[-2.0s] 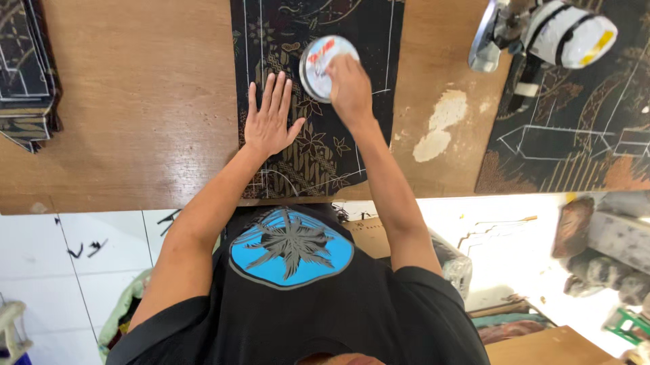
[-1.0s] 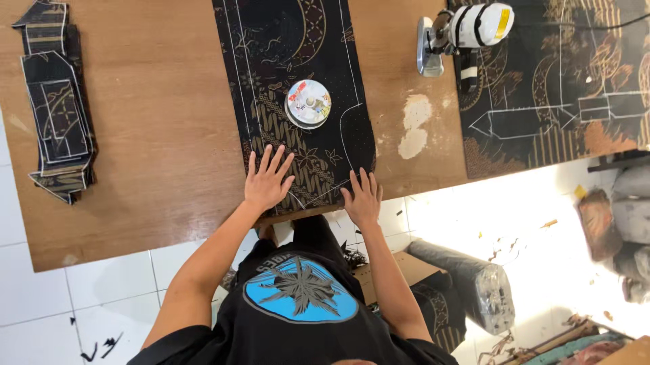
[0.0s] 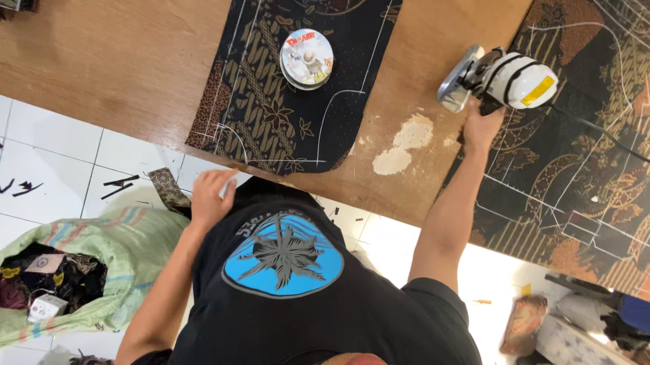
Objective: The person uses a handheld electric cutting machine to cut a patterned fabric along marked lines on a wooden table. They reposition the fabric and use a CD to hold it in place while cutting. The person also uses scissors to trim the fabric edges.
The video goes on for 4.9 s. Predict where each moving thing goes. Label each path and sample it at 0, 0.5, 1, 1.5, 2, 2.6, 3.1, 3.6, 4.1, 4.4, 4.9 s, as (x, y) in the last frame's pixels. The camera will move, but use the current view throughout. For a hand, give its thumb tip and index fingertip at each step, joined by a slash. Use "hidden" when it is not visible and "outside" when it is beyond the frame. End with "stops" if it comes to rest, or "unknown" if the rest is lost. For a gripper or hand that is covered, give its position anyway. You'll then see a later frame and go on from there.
white electric fabric cutter: (505, 80) (452, 136) (461, 143) (457, 108) (429, 103) (404, 113) (409, 120) (422, 101) (433, 112) (437, 122) (436, 131)
chalk-marked black batik fabric panel: (295, 86) (295, 120) (295, 118) (295, 118) (318, 92) (318, 64) (314, 65) (305, 44) (314, 38) (318, 34) (318, 49)
left hand: (233, 182)/(233, 173) (217, 165)/(189, 144) (350, 145)/(353, 118) (327, 160)/(323, 144) (291, 179)/(299, 174) (306, 156)/(311, 166) (313, 153)/(318, 163) (318, 153)/(323, 161) (321, 147)/(325, 156) (321, 144)/(326, 155) (324, 152)/(328, 163)
right hand: (469, 102)/(488, 95) (430, 161)/(438, 159) (430, 162)/(440, 163) (432, 146)/(438, 143) (438, 130)/(443, 120) (432, 149)/(444, 149) (434, 160)/(439, 155) (435, 151)/(438, 145) (444, 150)/(441, 138) (457, 154)/(451, 140) (467, 155)/(459, 149)

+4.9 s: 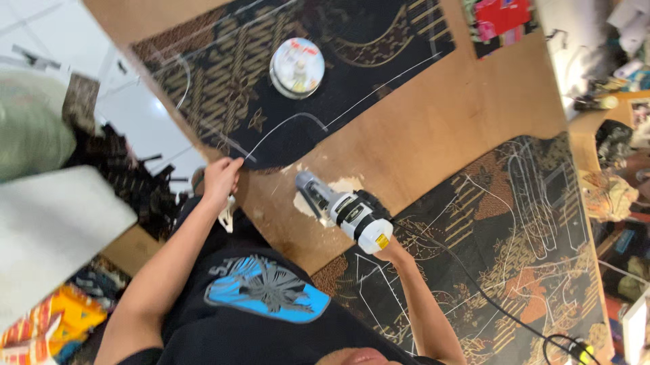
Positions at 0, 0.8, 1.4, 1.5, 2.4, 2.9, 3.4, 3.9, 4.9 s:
white electric fabric cutter: (352, 215) (348, 214) (332, 204) (335, 205) (326, 184) (320, 174) (308, 158) (301, 148) (262, 104)
chalk-marked black batik fabric panel: (300, 71) (293, 81) (320, 99) (324, 86) stops
left hand: (241, 163)/(238, 176) (239, 171)/(239, 181) (242, 159)/(239, 163) (242, 155)/(230, 150) (238, 139)/(219, 117) (235, 143)/(220, 120) (238, 148)/(226, 128) (251, 162)/(244, 147) (277, 190)/(283, 170)
right hand: (360, 244)/(357, 235) (362, 242)/(358, 229) (342, 231)/(337, 219) (343, 232)/(337, 218) (334, 212)/(327, 200) (317, 200)/(315, 190) (301, 185)/(302, 175) (293, 180)/(293, 167) (256, 140)/(259, 131)

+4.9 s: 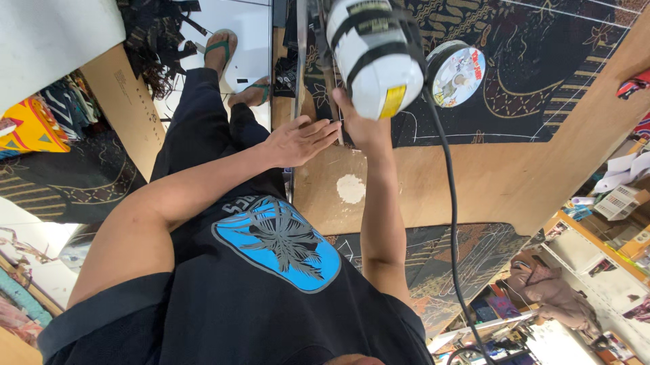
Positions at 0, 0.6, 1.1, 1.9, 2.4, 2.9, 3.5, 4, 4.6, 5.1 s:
white electric fabric cutter: (374, 51) (349, 163) (349, 201) (339, 206) (340, 203) (298, 199) (250, 153) (184, 101) (176, 48) (217, 64)
chalk-marked black batik fabric panel: (467, 81) (467, 81) (467, 81) (438, 50) (452, 55) (460, 70) (431, 72) (363, 91) (365, 101) (374, 104)
short dark fabric offcut: (319, 96) (119, 52) hidden hidden hidden hidden hidden hidden hidden hidden
left hand: (317, 145)/(337, 131) (141, 97)/(137, 64) outside outside outside outside outside outside outside outside
right hand: (338, 92)/(345, 80) (348, 198)/(351, 184) (317, 212)/(318, 214) (313, 190)/(302, 201) (309, 186)/(297, 195) (269, 176)/(257, 188) (210, 123)/(195, 131) (133, 82)/(131, 89) (108, 25)/(130, 24) (168, 30)/(175, 29)

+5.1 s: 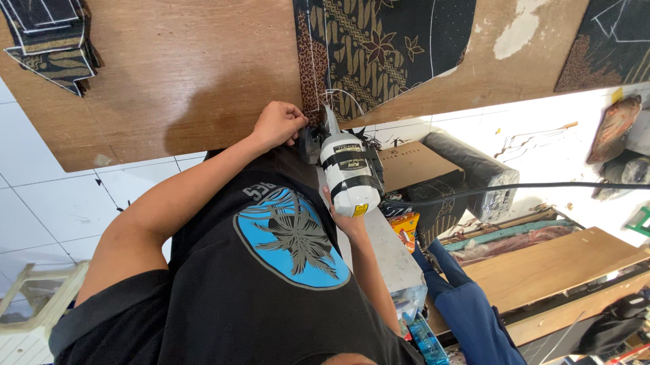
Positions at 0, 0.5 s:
white electric fabric cutter: (347, 168) (349, 146)
right hand: (325, 191)/(326, 186) (322, 170)/(328, 185)

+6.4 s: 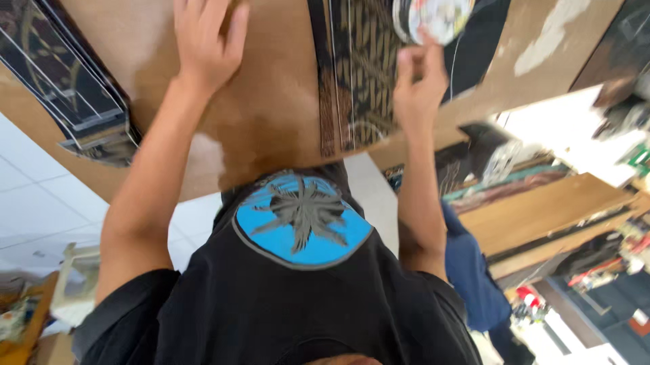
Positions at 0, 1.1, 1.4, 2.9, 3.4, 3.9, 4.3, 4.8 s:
long narrow batik fabric strip: (324, 81) (317, 243) (421, 243) (522, 246) (529, 179) (528, 120) hidden hidden
left hand: (235, 38)/(238, 18) (321, 240)/(318, 229) (266, 237)/(269, 231) (489, 234)/(496, 231) (432, 176)/(430, 170) (398, 171)/(393, 166) (398, 185)/(392, 178) (390, 192)/(384, 186)
right hand: (403, 49)/(415, 31) (441, 236)/(444, 233) (536, 254)/(537, 249) (532, 257)/(542, 250) (534, 188)/(535, 185) (531, 102)/(529, 93) (540, 82)/(534, 75) (513, 114)/(509, 115)

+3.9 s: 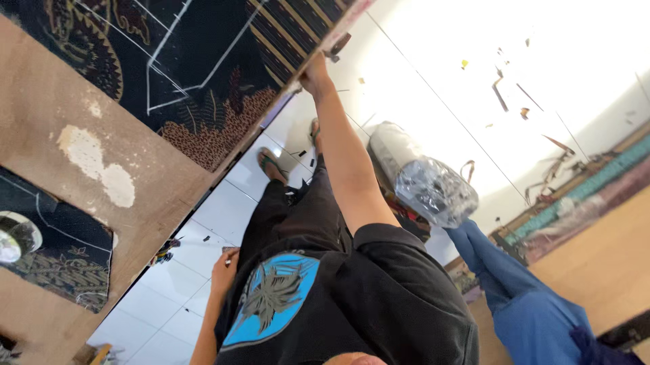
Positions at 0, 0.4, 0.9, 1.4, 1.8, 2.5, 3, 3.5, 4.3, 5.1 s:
round CD stack weight: (16, 237) (16, 237) (16, 237) (16, 237) (16, 237) (80, 238) (50, 307) stops
white electric fabric cutter: hidden hidden hidden hidden hidden hidden hidden outside (39, 297) (161, 205)
chalk-marked black batik fabric panel: (56, 243) (56, 243) (56, 243) (56, 243) (56, 243) (56, 243) (56, 243) (56, 243) (56, 243) (141, 204)
left hand: (238, 250)/(238, 245) (254, 258)/(253, 252) (261, 265)/(260, 260) (251, 273)/(251, 269) (233, 284)/(240, 287) (123, 347)/(118, 347) (85, 333)/(66, 337) (93, 335)/(77, 334) (77, 322)/(63, 322) (116, 216)/(119, 203)
right hand: (305, 39)/(294, 36) (277, 23)/(268, 24) (303, 73)/(308, 74) (275, 226)/(279, 222) (157, 259)/(166, 248) (39, 300)/(34, 298) outside outside (74, 315)/(70, 308) (181, 244)/(186, 235)

